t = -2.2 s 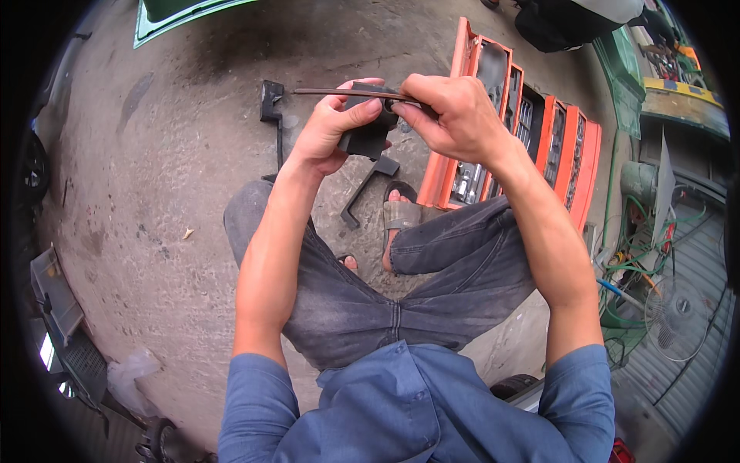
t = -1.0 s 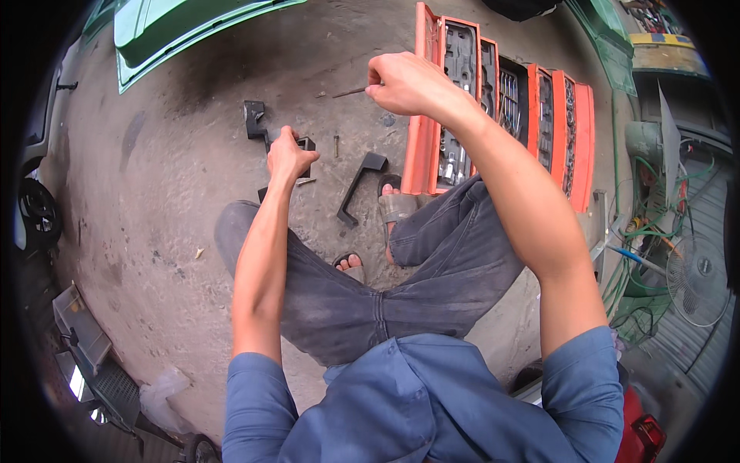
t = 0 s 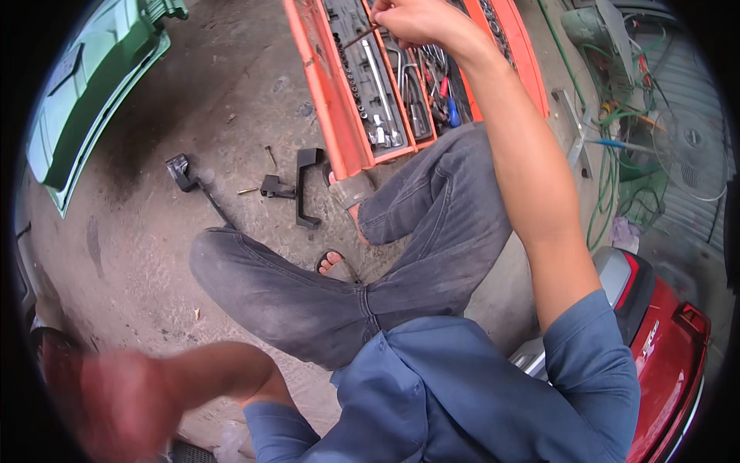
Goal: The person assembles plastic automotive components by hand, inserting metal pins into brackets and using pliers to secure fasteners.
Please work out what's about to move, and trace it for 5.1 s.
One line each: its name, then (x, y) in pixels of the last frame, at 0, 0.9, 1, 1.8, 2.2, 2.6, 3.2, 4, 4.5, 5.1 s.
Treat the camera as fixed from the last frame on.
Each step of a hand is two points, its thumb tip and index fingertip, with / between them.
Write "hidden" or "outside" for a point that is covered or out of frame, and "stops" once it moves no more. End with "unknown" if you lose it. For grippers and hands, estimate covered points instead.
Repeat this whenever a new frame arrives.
metal hex key: (358, 37) hidden hidden (350, 107) hidden hidden hidden hidden hidden hidden
black plastic mounting block: (275, 186) (275, 186) (275, 186) (274, 185) (261, 134) (252, 73) (277, 98) (229, 112) (241, 93) (258, 79)
plain black plastic handle: (302, 185) (302, 185) (302, 185) (302, 185) (302, 185) (301, 180) (219, 139) (180, 146) (192, 127) (204, 109)
left hand: (106, 337)/(85, 294) (317, 249)/(307, 189) (270, 188)/(250, 149) (276, 190)/(262, 181) (251, 144)/(259, 128) (300, 204)/(290, 196) (243, 157)/(247, 144) (219, 132)/(211, 123) (234, 113)/(224, 107) (256, 103)/(243, 92)
right hand: (381, 16)/(380, 22) (355, 3)/(364, 10) (364, 7)/(376, 15) (313, 91)/(317, 74) (270, 133)/(270, 117) (253, 66)/(265, 57) (264, 103)/(294, 89) (349, 114)/(351, 104) (397, 73)/(404, 60) (276, 75)/(286, 72)

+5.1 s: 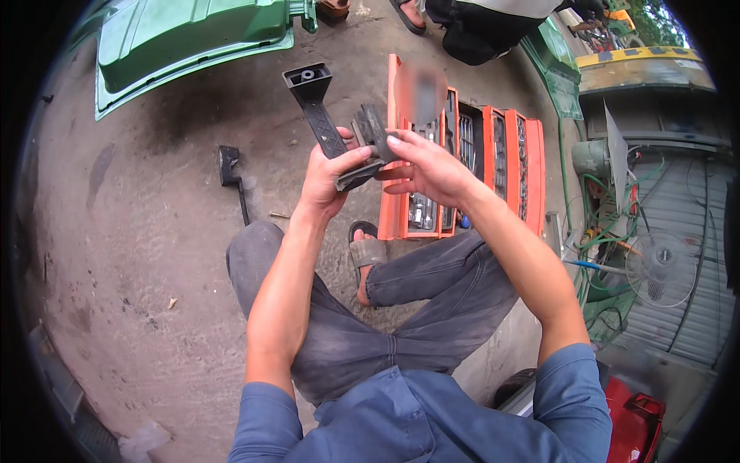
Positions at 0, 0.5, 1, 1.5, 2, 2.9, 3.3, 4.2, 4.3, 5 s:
black plastic mounting block: (375, 132) (413, 131) (419, 129) (426, 150) (404, 165) (402, 129) (372, 145) (347, 157) stops
plain black plastic handle: (324, 127) (280, 141) (285, 139) (270, 137) (263, 137) (244, 138) (244, 139) (242, 143) stops
left hand: (365, 149)/(351, 133) (292, 122)/(297, 132) (277, 130)/(297, 132) (263, 141)/(290, 128) (259, 140)/(288, 123) (264, 137)/(265, 103) (261, 137)/(265, 109) (263, 140)/(271, 121) stops
right hand: (394, 138)/(385, 136) (401, 122)/(404, 107) (445, 114)/(403, 125) (441, 123)/(396, 145) (420, 137)/(377, 145) (441, 93)/(383, 113) (398, 119)/(367, 127) (361, 135)/(355, 132) (360, 136)/(354, 134) (353, 146)/(352, 133)

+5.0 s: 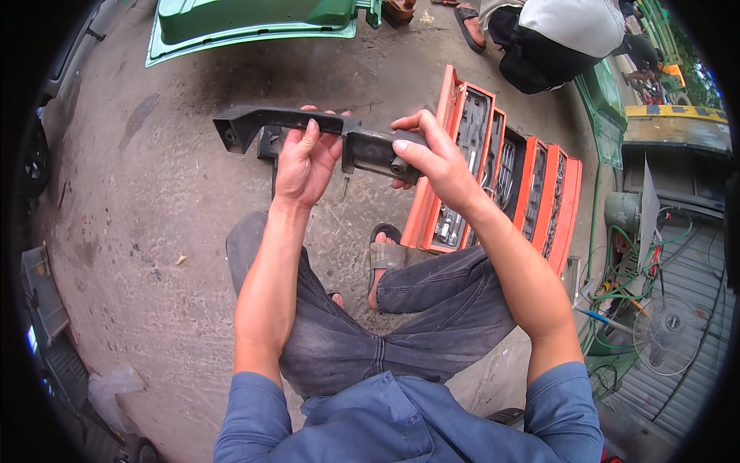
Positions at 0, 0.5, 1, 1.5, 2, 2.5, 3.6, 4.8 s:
black plastic mounting block: (383, 154) (355, 174) (335, 169) (249, 206) (257, 240) (260, 245) (270, 249) (270, 249)
plain black plastic handle: (283, 119) (278, 141) (265, 151) (203, 183) (219, 233) (224, 235) (186, 267) (186, 267)
black plastic handle with barcode label: (272, 153) (272, 153) (272, 153) (272, 153) (272, 153) (272, 153) (200, 171) (252, 208)
left hand: (310, 124)/(316, 107) (292, 119)/(312, 116) (300, 128)/(314, 143) (239, 189)/(233, 186) (250, 233)/(246, 234) (248, 233)/(248, 241) (141, 242)/(140, 235) (162, 212)/(168, 203)
right hand: (395, 142)/(396, 130) (362, 195)/(361, 143) (340, 189)/(340, 136) (249, 222)/(249, 193) (265, 256)/(257, 225) (269, 256)/(262, 234) (206, 161)/(213, 149) (254, 200)/(255, 189)

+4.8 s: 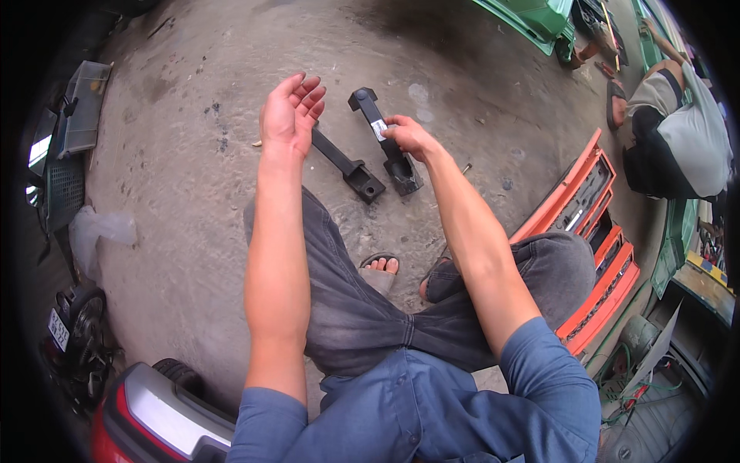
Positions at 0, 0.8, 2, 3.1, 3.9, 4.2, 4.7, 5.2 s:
black plastic handle with barcode label: (383, 134) (428, 54) (372, 77) (424, 62) (434, 63) (426, 63) (386, 57) (383, 74)
left hand: (301, 74)/(307, 72) (442, 53)/(434, 70) (423, 46)/(426, 74) (435, 66)/(441, 72) (429, 63)/(439, 73) (425, 62)/(434, 73) (402, 63)/(405, 68) (375, 82)/(379, 75)
right hand: (382, 129)/(384, 120) (454, 150)/(456, 112) (470, 117)/(461, 91) (451, 134)/(449, 123) (449, 130)/(445, 114) (450, 124)/(446, 120) (440, 137)/(444, 132) (432, 172)/(437, 172)

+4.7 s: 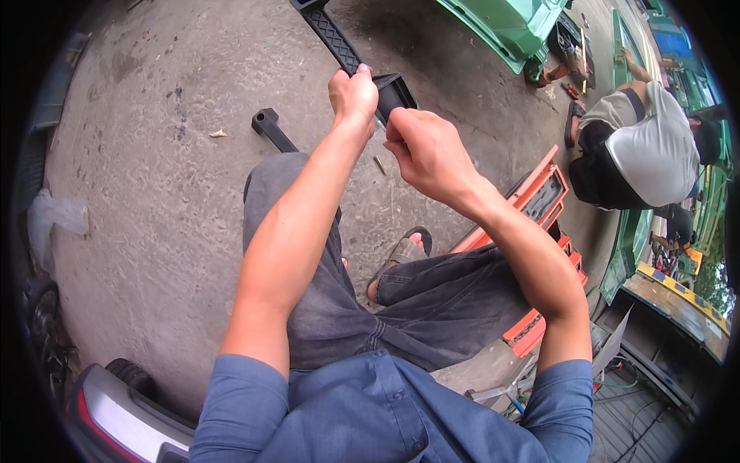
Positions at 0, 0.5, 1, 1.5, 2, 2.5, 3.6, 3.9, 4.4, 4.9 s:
black plastic handle with barcode label: (354, 64) (331, 84) (329, 58) (362, 70) (361, 79) (355, 82) (344, 86) (359, 95) (360, 86) (343, 70)
strip of clear tape: hidden hidden hidden (375, 97) (359, 138) (388, 146) (395, 154) (408, 160) (419, 147) (428, 136)
left hand: (364, 67)/(366, 73) (334, 84)/(339, 78) (319, 47)/(342, 34) (346, 30)/(414, 14) (325, 47)/(433, 33) (381, 98)/(404, 76) (363, 106)/(364, 88) (384, 120)/(383, 98) (388, 109)/(388, 93) (376, 70)/(375, 64)
right hand: (394, 144)/(398, 139) (383, 177)/(388, 177) (425, 122)/(437, 101) (388, 131)/(354, 175) (400, 143)/(342, 152) (398, 140)/(408, 149) (451, 131)/(445, 93) (419, 146)/(417, 120) (453, 133)/(446, 122) (436, 185)/(448, 181)

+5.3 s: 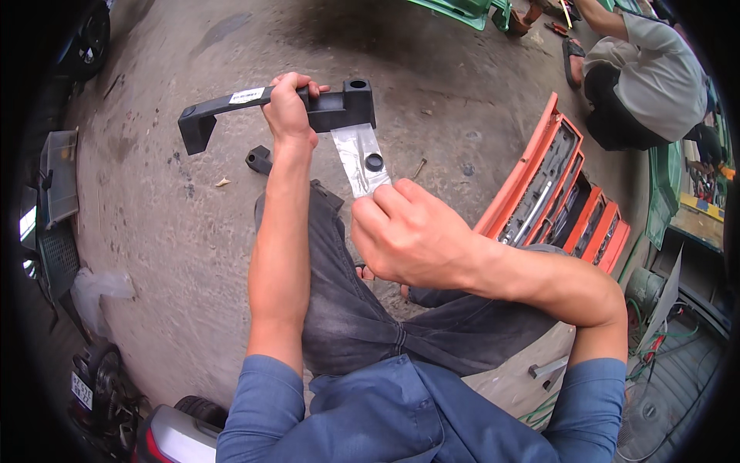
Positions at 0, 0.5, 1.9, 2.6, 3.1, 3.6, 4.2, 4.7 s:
black plastic handle with barcode label: (277, 104) (265, 104) (300, 112) (298, 124) (310, 98) (316, 101) (330, 101) (320, 101)
strip of clear tape: (362, 159) (426, 146) (443, 77) (453, 50) (443, 80) (417, 63) (435, 63) (467, 59)
small round black cap: (373, 163) (406, 147) (411, 72) (445, 37) (407, 97) (391, 95) (398, 93) (372, 80)
left hand: (302, 76)/(299, 79) (258, 77)/(265, 80) (379, 120)/(371, 68) (342, 130)/(311, 36) (394, 110)/(391, 91) (404, 105)/(390, 90) (395, 102)/(393, 88) (365, 89)/(369, 70)
right hand: (384, 243)/(386, 230) (459, 155)/(436, 122) (501, 87)/(509, 81) (476, 75)/(486, 67) (480, 82)/(482, 76) (476, 80)/(488, 54) (418, 83)/(415, 86) (459, 72)/(475, 72)

